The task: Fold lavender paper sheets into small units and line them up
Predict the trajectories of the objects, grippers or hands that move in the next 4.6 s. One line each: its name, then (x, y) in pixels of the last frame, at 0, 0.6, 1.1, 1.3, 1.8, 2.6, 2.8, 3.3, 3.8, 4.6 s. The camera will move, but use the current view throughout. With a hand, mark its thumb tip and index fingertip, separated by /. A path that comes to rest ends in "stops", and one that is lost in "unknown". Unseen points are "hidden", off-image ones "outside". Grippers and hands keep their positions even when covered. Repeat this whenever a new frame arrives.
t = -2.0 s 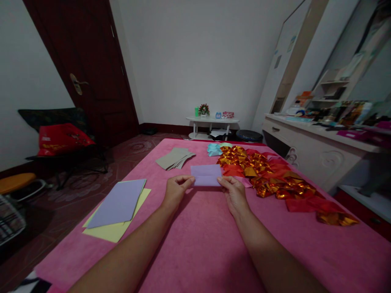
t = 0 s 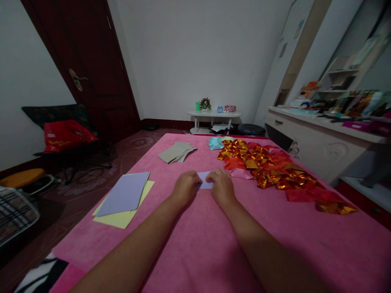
folded lavender paper: (205, 180) (203, 180) (203, 180) (204, 181) (203, 179) (205, 179) (203, 177) (203, 185) (204, 199) (203, 202)
left hand: (199, 184)/(203, 185) (199, 188)/(200, 182) (204, 189)/(206, 182) (201, 193)/(205, 184) (203, 186)/(202, 187) (195, 182)/(197, 183) (188, 181)/(195, 179) (190, 182)/(195, 182) (202, 211)/(206, 208) (203, 220)/(208, 218)
right hand: (215, 183)/(209, 182) (207, 184)/(209, 182) (209, 187)/(209, 186) (215, 191)/(209, 184) (213, 187)/(208, 182) (212, 182)/(211, 183) (216, 180)/(212, 181) (217, 188)/(211, 192) (218, 206)/(215, 211) (222, 215)/(216, 216)

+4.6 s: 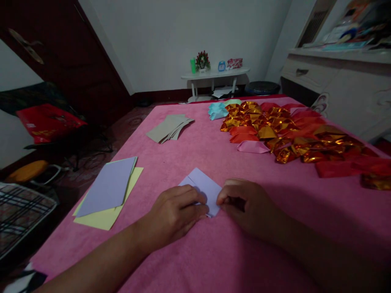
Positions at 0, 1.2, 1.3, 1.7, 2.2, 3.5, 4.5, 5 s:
folded lavender paper: (202, 190) (204, 187) (203, 187) (204, 187) (203, 188) (199, 184) (214, 192) (211, 194)
left hand: (203, 215)/(210, 212) (204, 203)/(205, 210) (203, 203)/(203, 211) (203, 203)/(203, 211) (202, 204)/(198, 212) (206, 209)/(206, 205) (204, 188)/(207, 190) (193, 202)/(206, 200)
right hand: (228, 204)/(220, 207) (224, 209)/(225, 215) (220, 208)/(224, 213) (220, 208)/(223, 214) (223, 206)/(223, 211) (219, 202)/(217, 209) (228, 197)/(219, 201) (220, 208)/(216, 213)

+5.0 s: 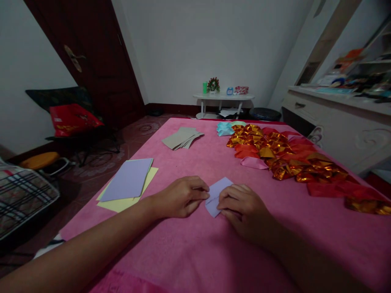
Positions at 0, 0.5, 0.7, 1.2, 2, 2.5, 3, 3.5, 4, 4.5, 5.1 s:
left hand: (202, 200)/(213, 201) (202, 206)/(211, 209) (204, 207)/(211, 209) (210, 204)/(209, 208) (210, 206)/(215, 206) (213, 208)/(217, 208) (212, 207)/(217, 208) (209, 200)/(214, 204) (212, 205)/(214, 208) (212, 206)/(217, 206) (212, 206)/(217, 207)
right hand: (224, 209)/(221, 213) (221, 205)/(222, 212) (222, 205)/(224, 210) (223, 203)/(225, 211) (224, 203)/(225, 209) (225, 203)/(225, 209) (225, 204)/(225, 209) (226, 204)/(225, 209) (225, 204)/(225, 209) (222, 204)/(220, 206) (227, 200)/(221, 200)

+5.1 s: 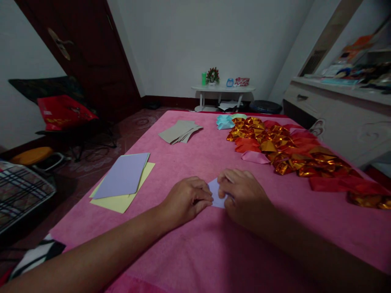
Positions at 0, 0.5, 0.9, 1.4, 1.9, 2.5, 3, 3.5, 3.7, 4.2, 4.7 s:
folded lavender paper: (218, 192) (222, 195) (230, 200) (237, 192) (240, 203) (197, 212) (211, 203) (216, 202) (218, 199) (216, 196) (214, 196)
left hand: (212, 202)/(217, 203) (211, 201)/(210, 186) (212, 194)/(211, 196) (226, 182)/(222, 179) (225, 183)/(217, 196) (204, 190)/(198, 191) (219, 180)/(221, 188) (219, 192)/(225, 193) (208, 206)/(220, 205) (200, 219)/(214, 213) (201, 217)/(211, 214)
right hand: (228, 196)/(222, 196) (217, 186)/(215, 185) (227, 191)/(230, 191) (229, 191)/(231, 193) (229, 180)/(238, 194) (224, 195)/(210, 186) (224, 206)/(212, 206) (227, 208)/(217, 210) (228, 208)/(223, 214) (223, 210)/(223, 217) (223, 208)/(224, 214)

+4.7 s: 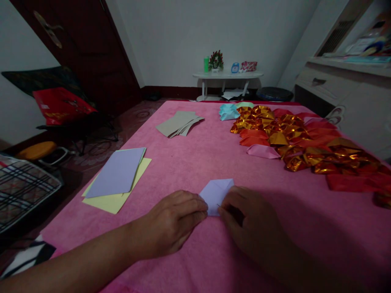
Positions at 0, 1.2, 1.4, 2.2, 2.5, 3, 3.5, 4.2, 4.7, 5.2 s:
folded lavender paper: (215, 197) (215, 196) (215, 196) (205, 204) (212, 201) (212, 201) (213, 199) (213, 196) stops
left hand: (199, 221)/(211, 218) (199, 223)/(215, 218) (199, 222)/(215, 219) (186, 194)/(204, 190) (192, 205)/(208, 203) (208, 223)/(215, 215) (215, 221)/(220, 217) (212, 208)/(211, 216) (214, 207)/(209, 213) (214, 207)/(208, 212)
right hand: (225, 209)/(226, 216) (226, 208)/(227, 213) (230, 206)/(225, 211) (219, 213)/(224, 222) (233, 205)/(224, 209) (239, 211)/(223, 213) (232, 212)/(222, 212) (231, 210)/(228, 215) (229, 207)/(229, 214) (228, 206)/(229, 214)

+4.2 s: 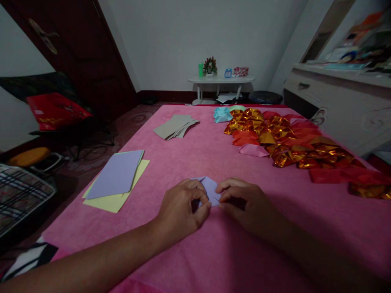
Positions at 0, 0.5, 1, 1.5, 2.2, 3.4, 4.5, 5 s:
folded lavender paper: (208, 191) (208, 190) (208, 190) (205, 191) (203, 192) (211, 197) (205, 184) (212, 169)
left hand: (208, 203)/(207, 210) (210, 202)/(205, 207) (209, 202)/(204, 207) (206, 201)/(204, 179) (189, 189)/(202, 191) (202, 204)/(203, 210) (209, 187)/(201, 188) (207, 162)/(198, 173)
right hand: (225, 204)/(221, 208) (223, 201)/(222, 207) (222, 200)/(223, 207) (221, 200)/(217, 207) (218, 204)/(216, 208) (227, 198)/(230, 210) (212, 184)/(219, 189) (221, 163)/(225, 172)

